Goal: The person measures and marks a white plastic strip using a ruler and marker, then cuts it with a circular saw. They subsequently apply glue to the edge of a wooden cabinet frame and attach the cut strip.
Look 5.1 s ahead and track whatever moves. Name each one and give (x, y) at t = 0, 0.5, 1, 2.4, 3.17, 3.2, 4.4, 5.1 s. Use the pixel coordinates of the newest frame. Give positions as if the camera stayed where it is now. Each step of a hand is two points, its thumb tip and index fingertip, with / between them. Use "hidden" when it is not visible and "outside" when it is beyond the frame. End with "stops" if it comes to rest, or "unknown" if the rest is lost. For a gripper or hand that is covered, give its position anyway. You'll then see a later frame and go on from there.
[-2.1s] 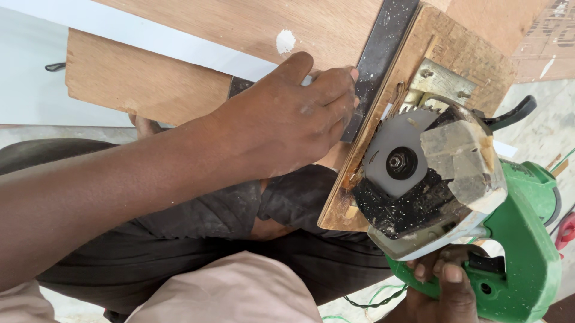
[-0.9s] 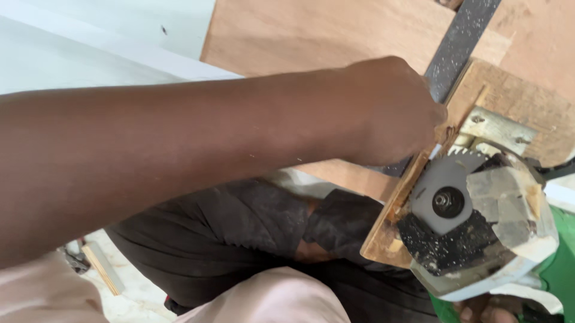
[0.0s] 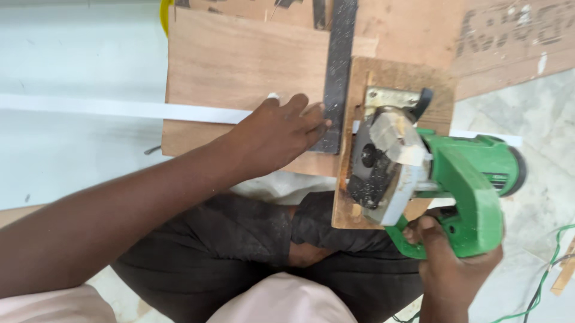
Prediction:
green circular saw: (422, 170) (423, 174) (417, 171) (413, 163) (411, 156) (411, 155) (409, 157) (414, 156)
black metal try square: (338, 76) (340, 64) (337, 63) (334, 71) (331, 65) (330, 65) (329, 66) (338, 66)
long white plastic strip: (153, 110) (120, 102) (115, 97) (133, 97) (136, 101) (136, 101) (156, 98) (220, 98)
left hand: (292, 142)/(323, 120) (307, 144)/(312, 130) (308, 143)/(308, 137) (304, 138)/(302, 132) (301, 142)/(302, 142) (301, 142)/(303, 142) (303, 144)/(310, 140) (317, 135)/(325, 127)
right hand: (425, 219)/(448, 202) (427, 223)/(461, 195) (425, 216)/(453, 191) (421, 208)/(443, 186) (424, 203)/(443, 186) (424, 202)/(442, 186) (421, 205)/(433, 190) (430, 214)/(447, 188)

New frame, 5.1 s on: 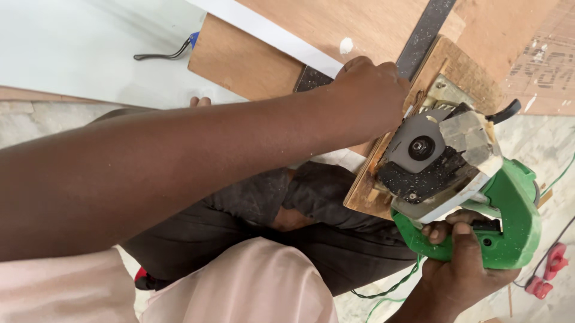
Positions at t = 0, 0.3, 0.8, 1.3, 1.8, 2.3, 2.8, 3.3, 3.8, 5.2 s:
green circular saw: (463, 170) (461, 175) (456, 177) (467, 164) (469, 164) (460, 169) (459, 170) (461, 168) (457, 167) (441, 187)
black metal try square: (416, 49) (412, 51) (406, 55) (411, 54) (410, 55) (407, 58) (406, 59) (405, 57) (404, 57) (414, 35)
long white plastic strip: (265, 31) (246, 29) (221, 22) (225, 23) (222, 23) (223, 24) (220, 24) (218, 19) (216, 21) (217, 31)
left hand: (358, 116)/(368, 110) (354, 120)/(364, 112) (349, 124)/(360, 118) (348, 125)/(361, 119) (347, 126)/(362, 117) (348, 126)/(358, 121) (346, 125)/(357, 121) (347, 126)/(356, 123) (343, 125)/(352, 122) (357, 130)/(348, 110)
right hand: (460, 229)/(485, 210) (457, 228)/(474, 215) (459, 230)/(479, 211) (468, 220)/(494, 194) (468, 219)/(486, 201) (463, 219)/(468, 210) (460, 222)/(469, 208) (460, 222)/(470, 207) (459, 222)/(471, 205) (437, 236)/(431, 235)

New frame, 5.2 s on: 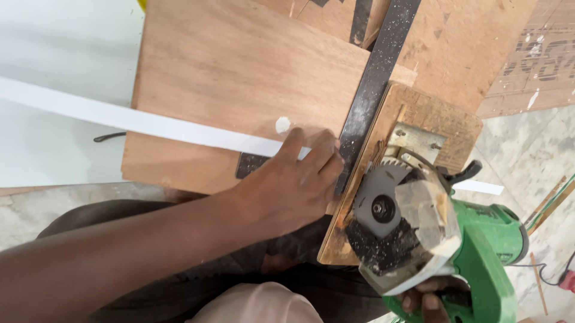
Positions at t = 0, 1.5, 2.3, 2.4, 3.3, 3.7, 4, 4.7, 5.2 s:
green circular saw: (431, 229) (433, 221) (433, 216) (433, 215) (433, 217) (435, 222) (433, 221) stops
long white plastic strip: (153, 126) (80, 81) (73, 72) (75, 71) (96, 77) (102, 74) (99, 75) (91, 64) (92, 64)
left hand: (322, 199)/(312, 176) (319, 185)/(317, 172) (329, 183)/(317, 173) (326, 179)/(317, 171) (318, 170)/(321, 159) (322, 168)/(323, 158) (322, 168)/(321, 162) (332, 163)/(327, 157) (325, 162)/(326, 151)
right hand: (429, 287)/(423, 284) (431, 277)/(446, 252) (433, 272)/(453, 253) (433, 269)/(453, 251) (434, 267)/(455, 250) (442, 272)/(474, 251) (437, 265)/(465, 249) (436, 263)/(474, 246) (436, 264)/(472, 249)

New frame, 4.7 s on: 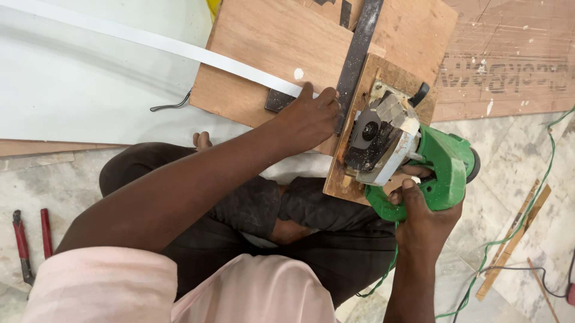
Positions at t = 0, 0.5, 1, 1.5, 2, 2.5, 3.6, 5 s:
green circular saw: (402, 146) (402, 145) (400, 147) (397, 146) (397, 144) (396, 147) (399, 142) (515, 157)
long white plastic strip: (162, 43) (161, 45) (160, 44) (170, 46) (170, 47) (176, 48) (174, 49) (165, 44)
right hand: (407, 180)/(432, 163) (408, 181)/(430, 164) (405, 179)/(424, 168) (404, 177)/(428, 164) (403, 176)/(426, 165) (402, 179)/(424, 169) (404, 172)/(427, 162) outside

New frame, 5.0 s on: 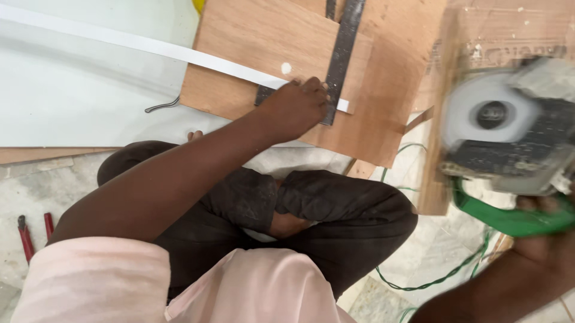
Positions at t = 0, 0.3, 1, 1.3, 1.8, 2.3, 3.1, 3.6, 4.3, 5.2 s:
green circular saw: (508, 139) (540, 228) (441, 261) (436, 257) (440, 261) (478, 265) stops
black metal try square: (340, 63) (342, 79) (363, 73) (365, 72) (368, 72) (86, 47) (111, 217) stops
long white plastic strip: (162, 48) (226, 61) (257, 62) (245, 60) (220, 54) (96, 54) (96, 54) (96, 54) outside outside
short white plastic strip: hidden (415, 145) (415, 145) (415, 145) (415, 145) (415, 145) (464, 167) (416, 96) (241, 14) (276, 68)
small plywood board: (277, 49) (277, 49) (277, 49) (277, 49) (277, 49) (277, 49) (277, 49) (294, 36) (76, 108) (18, 134)
large plywood board with black lettering: (386, 63) (386, 63) (386, 63) (386, 63) (386, 63) (386, 63) (386, 63) (364, 27) (126, 79) (75, 116)
left hand: (311, 116)/(318, 107) (310, 123)/(325, 109) (322, 127)/(337, 103) (325, 128)/(335, 107) (328, 132)/(334, 106) (136, 139)/(99, 117) (99, 131)/(67, 112) (240, 14)/(216, 21) outside/(9, 165) outside
right hand: outside outside (425, 288)/(411, 272) (412, 276)/(411, 268) (411, 286)/(404, 272) (428, 242)/(422, 244) (406, 139)/(400, 129) (408, 99)/(404, 114) (233, 33)/(251, 46) (146, 42)/(165, 40)

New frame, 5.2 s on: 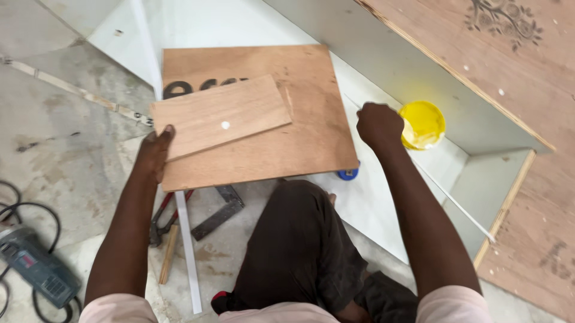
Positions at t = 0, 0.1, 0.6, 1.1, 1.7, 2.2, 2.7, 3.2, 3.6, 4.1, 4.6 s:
short white plastic strip: (436, 184) (463, 185) (526, 205) (379, 189) (464, 252) (501, 297) (505, 303) (480, 267) (507, 242) (519, 225) (492, 212)
small plywood board: (222, 116) (218, 114) (222, 109) (235, 107) stops
large plywood board with black lettering: (261, 126) (258, 125) (265, 114) (288, 131) stops
left hand: (171, 127)/(176, 127) (168, 124)/(174, 125) (180, 126)/(177, 130) (397, 163)/(421, 163) (518, 247)/(514, 239) (545, 295)/(533, 289) (543, 304)/(528, 297) (524, 276)/(511, 265) (540, 237)/(527, 223) (545, 205)/(539, 166) (527, 189)/(538, 160)
right hand: (357, 116)/(366, 121) (376, 108)/(388, 113) (443, 176)/(437, 154) (321, 274)/(307, 256) (541, 307)/(541, 285) outside outside (505, 285)/(496, 281) (487, 284)/(521, 283) (497, 262)/(526, 260) (473, 246)/(498, 243)

